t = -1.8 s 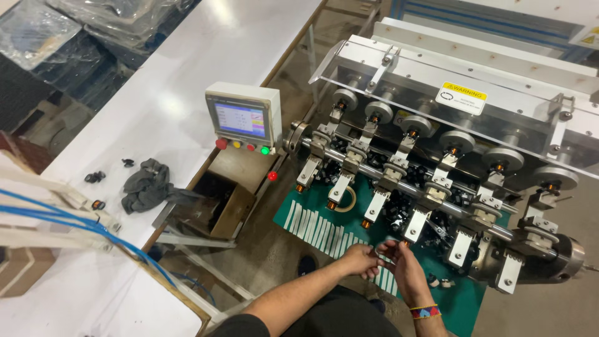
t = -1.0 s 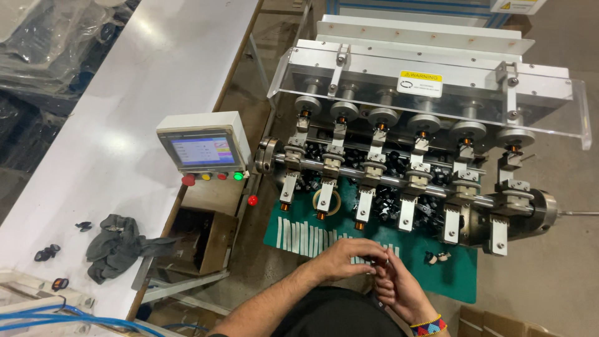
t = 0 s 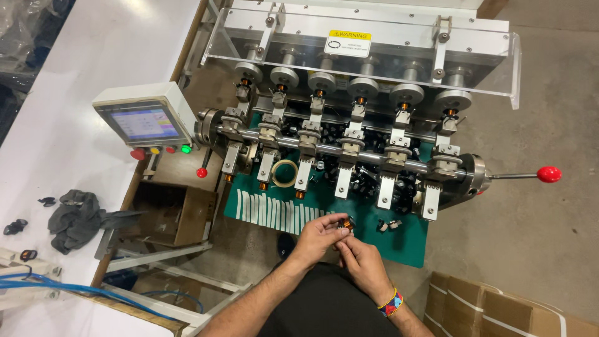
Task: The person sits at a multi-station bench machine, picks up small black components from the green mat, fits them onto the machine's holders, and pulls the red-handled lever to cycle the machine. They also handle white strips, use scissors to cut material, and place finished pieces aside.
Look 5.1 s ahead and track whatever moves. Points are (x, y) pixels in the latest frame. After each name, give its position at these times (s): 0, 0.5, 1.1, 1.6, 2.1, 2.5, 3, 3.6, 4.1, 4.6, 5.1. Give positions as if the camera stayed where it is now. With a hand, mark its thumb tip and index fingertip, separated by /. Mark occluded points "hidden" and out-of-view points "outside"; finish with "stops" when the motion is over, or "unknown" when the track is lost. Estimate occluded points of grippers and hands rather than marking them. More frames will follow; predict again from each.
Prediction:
copper-wound black bobbin: (347, 225) (299, 219) (283, 217) (325, 232) (328, 236) (300, 234) (287, 227) (383, 234) stops
copper-wound black bobbin: (299, 195) (299, 195) (299, 195) (299, 195) (299, 195) (299, 195) (299, 195) (299, 195) (299, 195) (293, 231) (296, 233)
white tape strip: (340, 231) (340, 231) (303, 235) (332, 243) (336, 238) (312, 235) (297, 229) hidden hidden hidden hidden
left hand: (340, 230)/(342, 215) (298, 225)/(302, 211) (291, 228)/(292, 200) (327, 243)/(334, 228) (323, 234)/(331, 229) (306, 245)/(317, 223) (299, 240)/(306, 214) (305, 186)/(298, 173) (286, 204)/(286, 207) (290, 237)/(298, 222) (300, 235)/(311, 225)
right hand: (340, 245)/(337, 249) (347, 230)/(351, 218) (309, 242)/(310, 231) (335, 236)/(340, 222) (343, 241)/(343, 238) (332, 228)/(333, 224) (299, 238)/(299, 228) (379, 236)/(386, 228) (310, 222)/(312, 207) (311, 222)/(306, 242) (315, 240)/(312, 242)

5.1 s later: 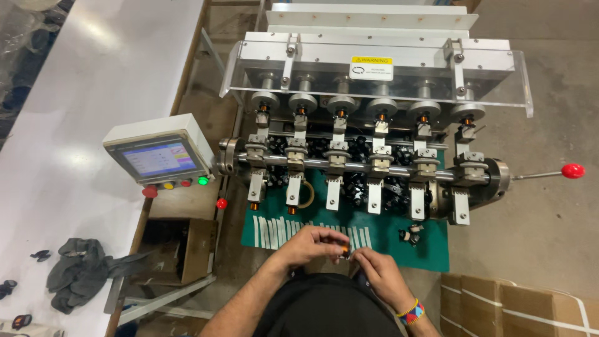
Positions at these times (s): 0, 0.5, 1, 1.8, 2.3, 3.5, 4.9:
copper-wound black bobbin: (344, 250) (362, 237) (339, 246) (353, 247) (362, 244) (344, 245) (404, 234)
white tape strip: (367, 237) (367, 237) (368, 244) (354, 263) (367, 249) (347, 247) hidden
left hand: (344, 252)/(350, 241) (356, 242)/(354, 227) (337, 254)/(332, 237) (350, 251)/(355, 236) (349, 242)/(357, 237) (341, 257)/(345, 225) (286, 218)/(290, 219)
right hand: (357, 255)/(353, 258) (356, 260)/(353, 268) (362, 228)/(363, 226) (357, 260)/(359, 252) (370, 247)/(372, 242) (352, 243)/(352, 241) (317, 232)/(312, 221)

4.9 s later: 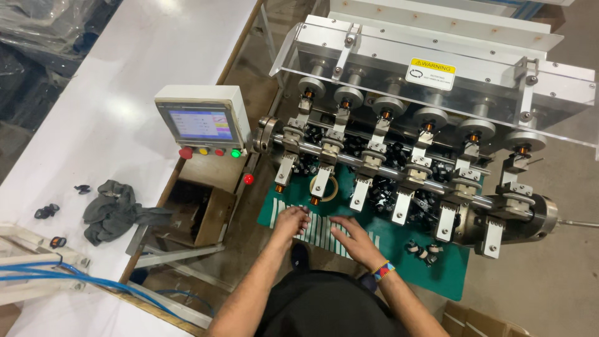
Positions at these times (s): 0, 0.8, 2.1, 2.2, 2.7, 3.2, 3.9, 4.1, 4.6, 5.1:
copper-wound black bobbin: (314, 200) (344, 228) (349, 236) (346, 233) (345, 230) (349, 245) (359, 232) (354, 232) (348, 231) (355, 230)
white tape strip: (377, 242) (377, 242) (377, 242) (377, 242) (377, 242) (377, 256) (372, 262) (352, 262) (340, 270) (350, 270)
left hand: (306, 210)/(310, 211) (340, 237)/(348, 220) (344, 242)/(344, 230) (341, 241)/(342, 228) (342, 240)/(343, 225) (345, 254)/(345, 237) (358, 242)/(359, 223) (353, 240)/(354, 223) (347, 240)/(349, 223) (355, 240)/(355, 221)
right hand: (334, 230)/(331, 218) (361, 235)/(349, 253) (345, 257)/(341, 262) (341, 256)/(335, 263) (356, 251)/(362, 241) (372, 241)/(374, 240) (372, 251)/(381, 251) (363, 251)/(370, 253) (350, 258)/(359, 261) (357, 263)/(362, 262)

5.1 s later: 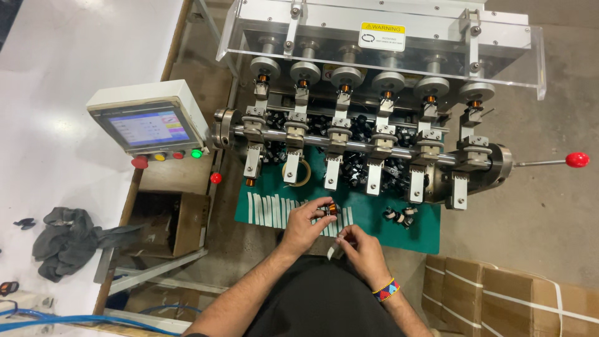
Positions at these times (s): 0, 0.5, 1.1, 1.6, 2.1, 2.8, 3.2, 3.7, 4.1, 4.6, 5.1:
copper-wound black bobbin: (331, 209) (349, 217) (336, 218) (335, 231) (339, 221) (380, 220) (378, 213) stops
copper-wound black bobbin: (249, 182) (249, 182) (249, 182) (249, 182) (249, 182) (249, 182) (249, 182) (251, 196) (291, 212) (337, 229) (347, 209)
white tape strip: (333, 248) (357, 234) (345, 228) (340, 222) (342, 217) hidden hidden hidden hidden hidden hidden
left hand: (333, 218)/(330, 199) (347, 227)/(351, 196) (338, 227)/(339, 210) (328, 227)/(338, 218) (339, 232)/(339, 199) (268, 171)/(260, 169) (236, 172)/(236, 171) (248, 203)/(249, 200) (292, 228)/(303, 207) (333, 234)/(340, 219) (341, 217)/(340, 202)
right hand: (339, 240)/(344, 238) (353, 227)/(355, 214) (347, 241)/(345, 243) (345, 215)/(351, 209) (347, 218)/(347, 214) (377, 217)/(379, 215) (307, 215)/(309, 207) (267, 190)/(262, 206) (311, 203)/(310, 228) (344, 222)/(341, 224) (344, 232)/(342, 241)

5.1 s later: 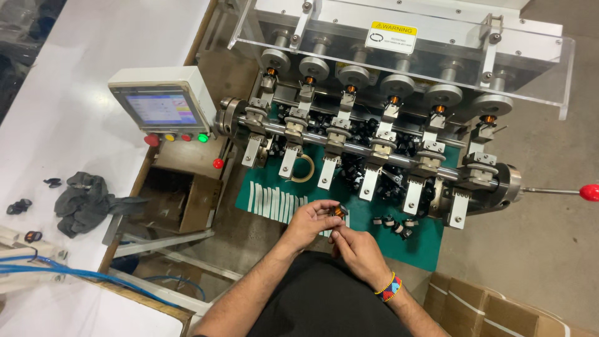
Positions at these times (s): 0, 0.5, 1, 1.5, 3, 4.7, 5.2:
copper-wound black bobbin: (338, 212) (307, 218) (299, 208) (318, 217) (366, 248) hidden hidden
white tape strip: (348, 218) (348, 218) (323, 230) (319, 240) (362, 248) hidden hidden
left hand: (336, 218)/(339, 203) (310, 227)/(309, 209) (308, 222)/(311, 196) (315, 227)/(325, 213) (365, 254)/(357, 237) (348, 186)/(353, 175) (351, 183)/(350, 153)
right hand: (335, 234)/(333, 242) (347, 212)/(349, 199) (321, 234)/(323, 223) (325, 232)/(333, 221) (369, 259)/(368, 246) unknown

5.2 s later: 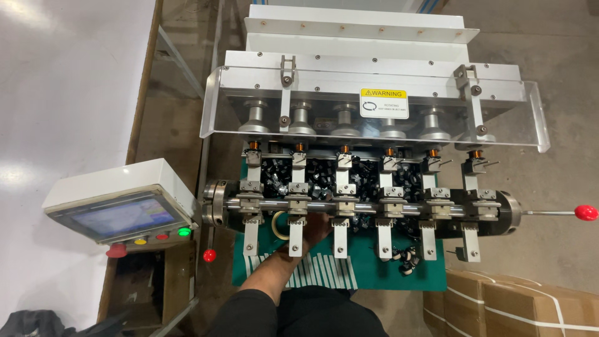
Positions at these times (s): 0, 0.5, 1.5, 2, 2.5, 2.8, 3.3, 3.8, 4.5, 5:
handful of black bobbins: hidden hidden (311, 260) (283, 287) (312, 280) (331, 282) (366, 294) (390, 308) (378, 297) (371, 299)
empty black bobbin: hidden hidden hidden hidden hidden (377, 229) (389, 267) (401, 278) (426, 262) (436, 251)
left hand: (344, 224)/(336, 194) (341, 219)/(334, 202) (314, 250)/(324, 237) (276, 266)/(293, 258) (307, 253)/(323, 251) (337, 257)/(341, 253) (385, 267)/(383, 272) (402, 280)/(402, 280) (390, 279)/(390, 265) (382, 282)/(377, 272)

